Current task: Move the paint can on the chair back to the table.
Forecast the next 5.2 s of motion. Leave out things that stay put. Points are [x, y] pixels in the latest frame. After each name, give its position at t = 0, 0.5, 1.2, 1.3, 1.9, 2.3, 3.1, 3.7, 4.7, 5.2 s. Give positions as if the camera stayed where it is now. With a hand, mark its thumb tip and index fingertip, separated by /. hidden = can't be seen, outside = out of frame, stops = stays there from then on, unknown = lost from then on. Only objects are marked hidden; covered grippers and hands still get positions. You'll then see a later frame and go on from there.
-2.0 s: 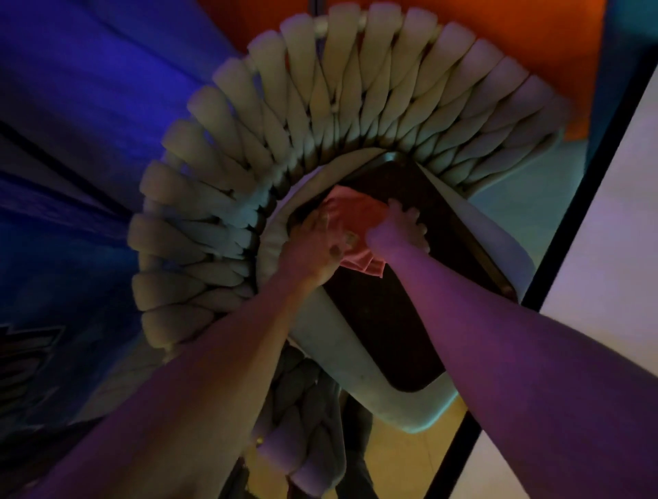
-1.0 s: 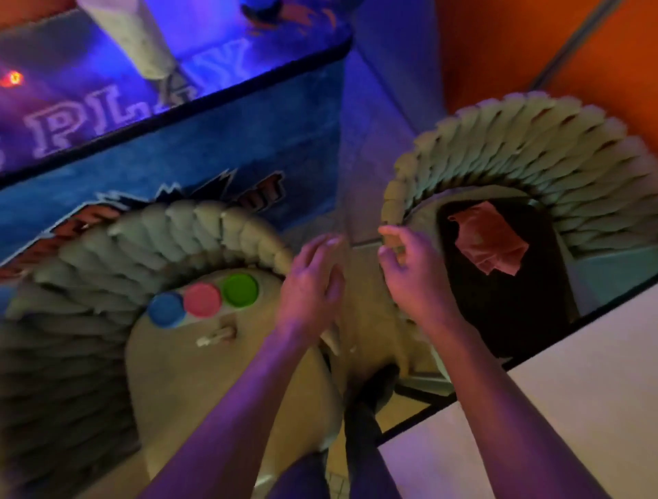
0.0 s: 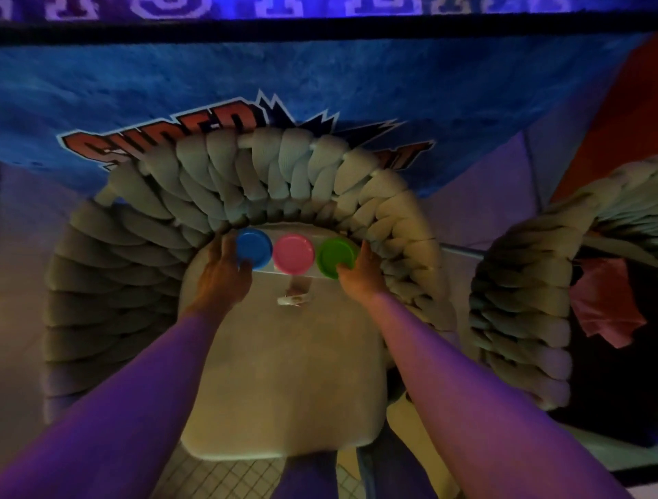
set of three paint cans with blue, pink and green lids: [294, 254] [298, 253] [381, 328] [408, 360] outside outside outside outside outside outside
left hand: [247, 262]/[233, 232] [246, 260]/[235, 227] [302, 329]/[288, 273] [323, 363]/[313, 300] outside outside unknown
right hand: [337, 265]/[369, 235] [342, 265]/[352, 254] [464, 367]/[459, 343] [504, 415]/[496, 382] outside outside unknown

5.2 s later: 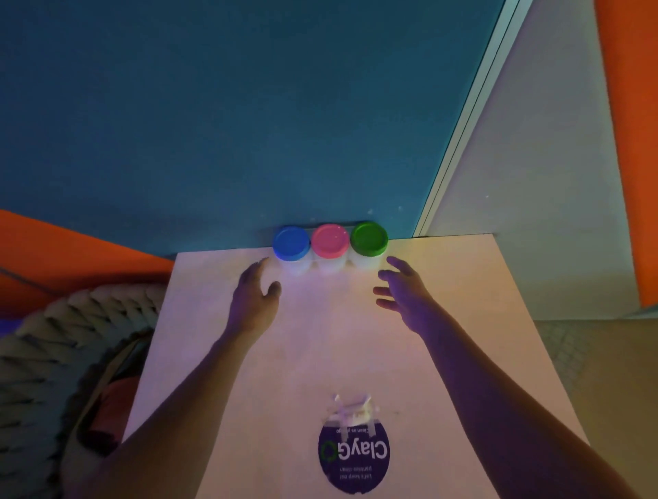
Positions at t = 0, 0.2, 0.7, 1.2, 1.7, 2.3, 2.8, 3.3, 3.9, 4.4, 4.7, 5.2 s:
left hand: [275, 284]/[264, 260] [269, 330]/[260, 298] outside/[175, 491] outside outside outside outside outside outside outside outside outside
right hand: [381, 276]/[385, 261] [357, 323]/[357, 305] outside/[251, 496] outside outside outside outside outside outside outside outside outside

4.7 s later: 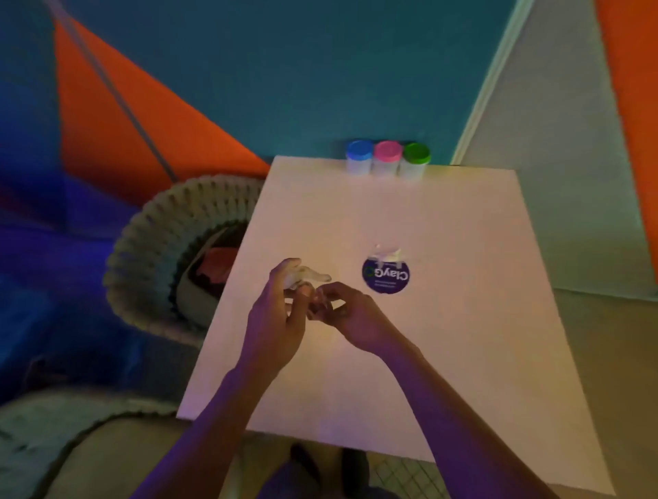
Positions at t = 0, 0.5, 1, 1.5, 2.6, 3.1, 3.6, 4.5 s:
small clear spray bottle: [313, 289] [413, 225] [450, 175] [461, 148] [443, 155] [442, 154] [440, 154] [437, 152]
left hand: [304, 284]/[297, 259] [407, 215]/[415, 194] [448, 161]/[456, 144] [461, 134]/[465, 124] [422, 141]/[424, 132] [371, 169]/[369, 151] [373, 164]/[369, 152] [375, 163]/[368, 151]
right hand: [314, 312]/[315, 299] [406, 252]/[408, 240] [443, 201]/[442, 189] [455, 164]/[458, 160] [440, 167]/[450, 158] [439, 162]/[443, 162] [436, 162]/[440, 164] [432, 162]/[439, 161]

